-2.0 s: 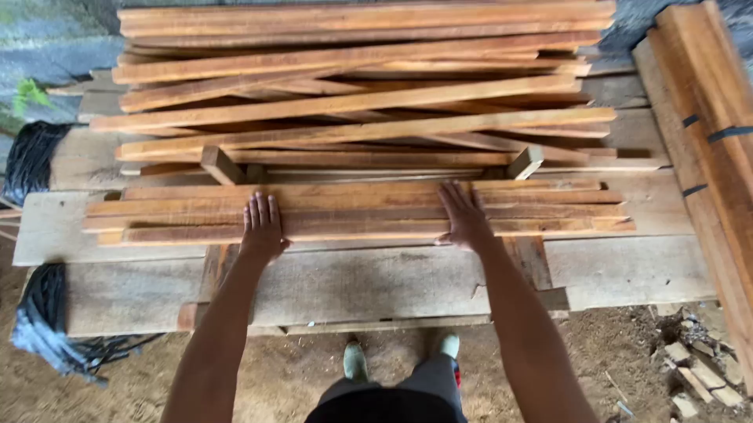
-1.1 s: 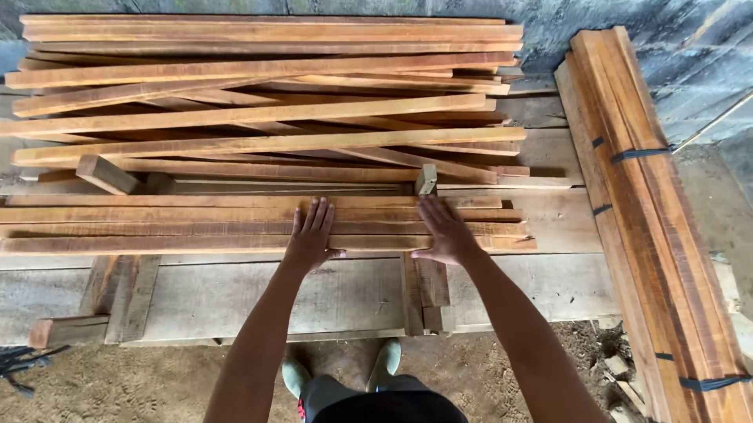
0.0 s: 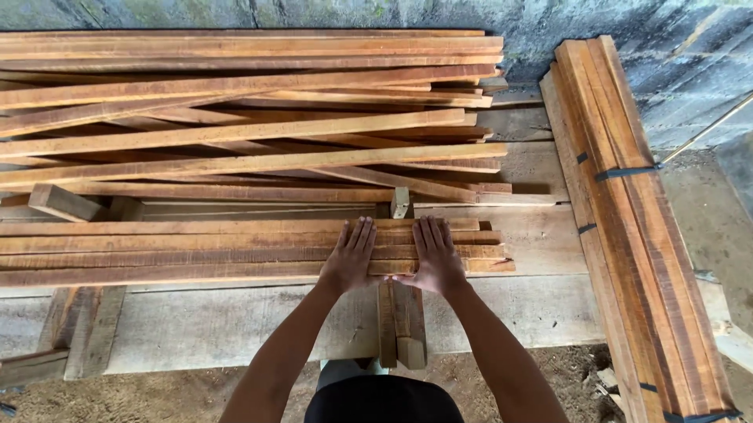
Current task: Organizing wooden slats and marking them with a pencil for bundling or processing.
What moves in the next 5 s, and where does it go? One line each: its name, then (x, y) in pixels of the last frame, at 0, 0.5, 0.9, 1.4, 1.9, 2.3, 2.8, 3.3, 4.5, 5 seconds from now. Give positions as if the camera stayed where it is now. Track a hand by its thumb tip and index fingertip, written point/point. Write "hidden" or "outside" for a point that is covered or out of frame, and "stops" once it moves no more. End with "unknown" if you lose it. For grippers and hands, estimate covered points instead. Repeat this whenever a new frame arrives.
left hand: (384, 280)/(375, 227) (386, 277)/(376, 225) (366, 280)/(372, 230) (291, 285)/(275, 227) (295, 282)/(280, 227) (291, 284)/(278, 231) (181, 291)/(166, 232) stops
right hand: (397, 278)/(413, 223) (400, 277)/(415, 223) (399, 278)/(413, 223) (401, 280)/(412, 223) (404, 281)/(421, 224) (302, 287)/(296, 230) (292, 282)/(290, 233) (285, 283)/(287, 234) (301, 289)/(301, 232) (265, 293)/(272, 235)

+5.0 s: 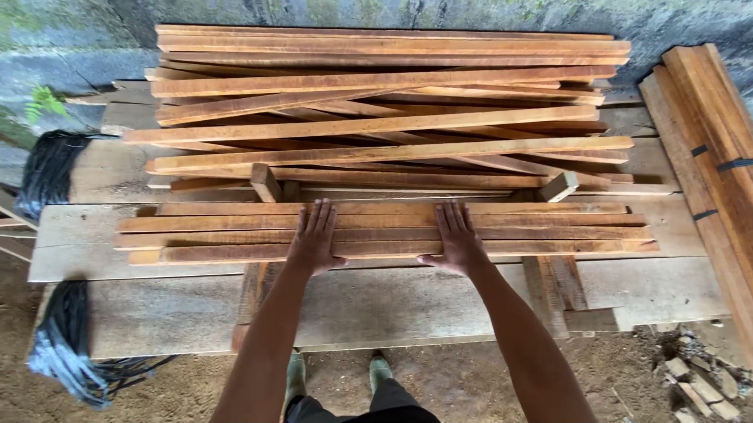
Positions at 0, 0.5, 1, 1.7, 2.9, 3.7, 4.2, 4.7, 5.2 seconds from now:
left hand: (343, 263)/(334, 207) (335, 266)/(340, 214) (252, 267)/(245, 213) (258, 267)/(245, 210) (252, 267)/(246, 208) (250, 266)/(244, 206) (250, 265)/(244, 214) (162, 264)/(125, 242) (171, 269)/(147, 244)
right hand: (423, 263)/(437, 208) (347, 267)/(356, 211) (351, 266)/(356, 211) (307, 263)/(313, 210) (305, 260)/(310, 212) (309, 257)/(317, 237) stops

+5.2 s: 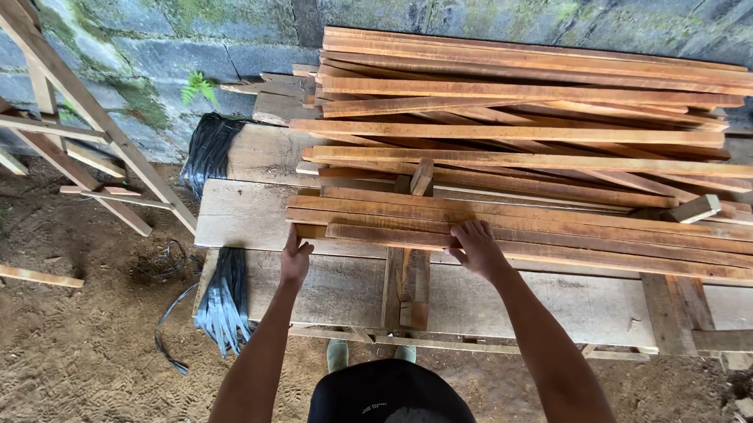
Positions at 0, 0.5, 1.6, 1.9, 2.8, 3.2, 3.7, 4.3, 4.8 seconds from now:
reddish-brown wooden slat: (544, 253) (544, 253) (544, 253) (523, 252) (527, 251) stops
left hand: (313, 247)/(292, 222) (317, 246)/(294, 220) (313, 251)/(294, 222) (311, 255)/(296, 223) (311, 228)/(311, 226) (318, 228)/(318, 226) (317, 226)/(317, 222) (320, 226)/(319, 223) (309, 225)/(288, 212)
right hand: (449, 251)/(452, 235) (450, 250)/(451, 233) (440, 252)/(441, 235) (422, 250)/(424, 234) (428, 250)/(428, 233) (433, 251)/(433, 234) (433, 251)/(432, 235) (434, 250)/(437, 233) (453, 232)/(450, 225)

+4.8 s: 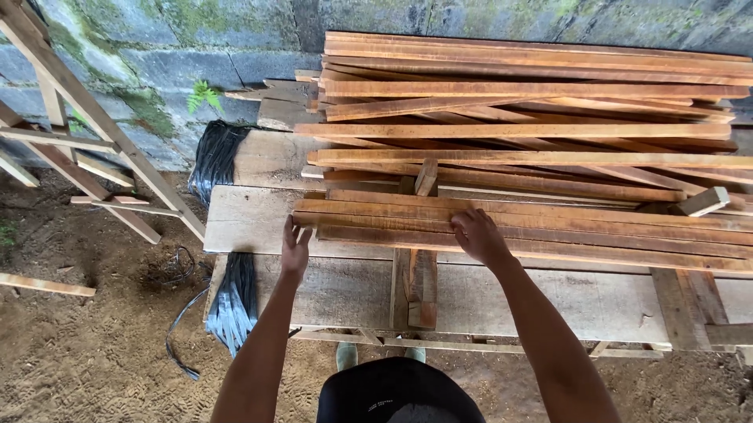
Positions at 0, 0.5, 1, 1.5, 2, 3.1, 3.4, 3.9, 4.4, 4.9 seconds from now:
golden-brown wooden slat: (524, 233) (524, 233) (525, 232) (537, 234) (539, 233) (531, 235) (529, 232) (532, 234) stops
left hand: (313, 227)/(292, 215) (306, 227)/(290, 211) (282, 221)/(295, 217) (296, 225)/(303, 221) (305, 225)/(313, 221) (311, 228)/(321, 228) (312, 232)/(320, 232) (313, 227)/(322, 226) (315, 226)/(319, 222) (314, 226)/(319, 219)
right hand: (455, 232)/(453, 225) (445, 235)/(442, 218) (452, 233)/(449, 218) (473, 236)/(468, 220) (481, 236)/(477, 220) (473, 236)/(468, 221) (468, 236)/(465, 221) (471, 238)/(467, 223) (471, 239)/(466, 230) (471, 238)/(465, 230)

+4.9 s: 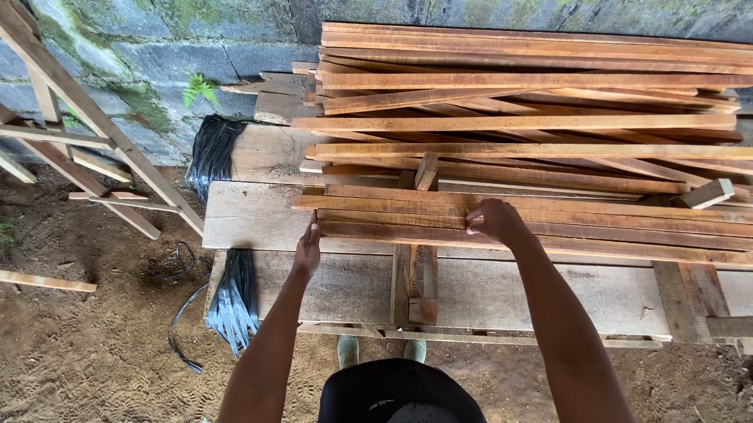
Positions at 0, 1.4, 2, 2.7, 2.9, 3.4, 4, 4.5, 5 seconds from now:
orange wooden slat: (522, 216) (523, 213) (521, 211) (548, 214) (547, 213) (543, 214) (547, 217) (533, 215) (531, 215)
left hand: (315, 221)/(319, 214) (285, 205)/(286, 195) (283, 203)/(286, 192) (301, 201)/(310, 198) (303, 198)/(312, 195) (305, 204)/(312, 203) (310, 202)/(318, 204) (315, 208)/(321, 199) (317, 205)/(323, 200)
right hand: (474, 230)/(467, 223) (459, 221)/(459, 200) (439, 214)/(439, 199) (477, 219)/(475, 202) (478, 219)/(475, 202) (482, 219)/(477, 204) (485, 221)/(481, 205) (471, 219)/(468, 204) (468, 218)/(464, 204)

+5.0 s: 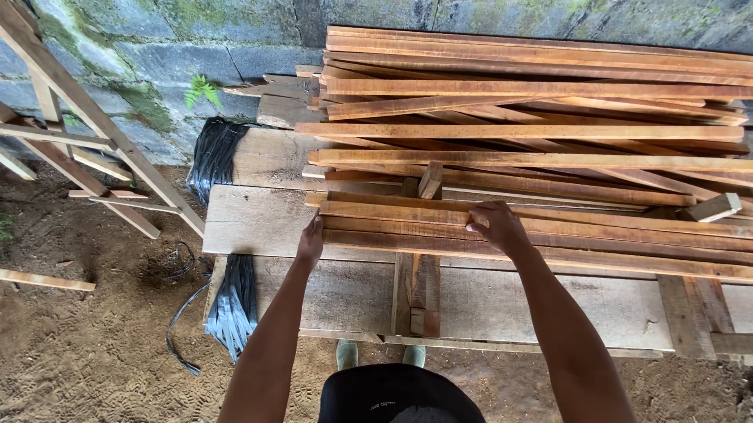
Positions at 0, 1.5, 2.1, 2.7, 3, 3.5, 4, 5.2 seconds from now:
left hand: (321, 214)/(326, 208) (304, 203)/(302, 200) (301, 202)/(303, 198) (324, 200)/(325, 199) (325, 204)/(324, 201) (387, 219)/(382, 194) (396, 233)/(385, 197) (450, 263)/(450, 214)
right hand: (474, 228)/(470, 213) (489, 210)/(491, 203) (487, 212)/(491, 206) (479, 211)/(484, 207) (481, 212)/(484, 206) (460, 234)/(476, 203) (456, 247)/(470, 207) (455, 258)/(469, 211)

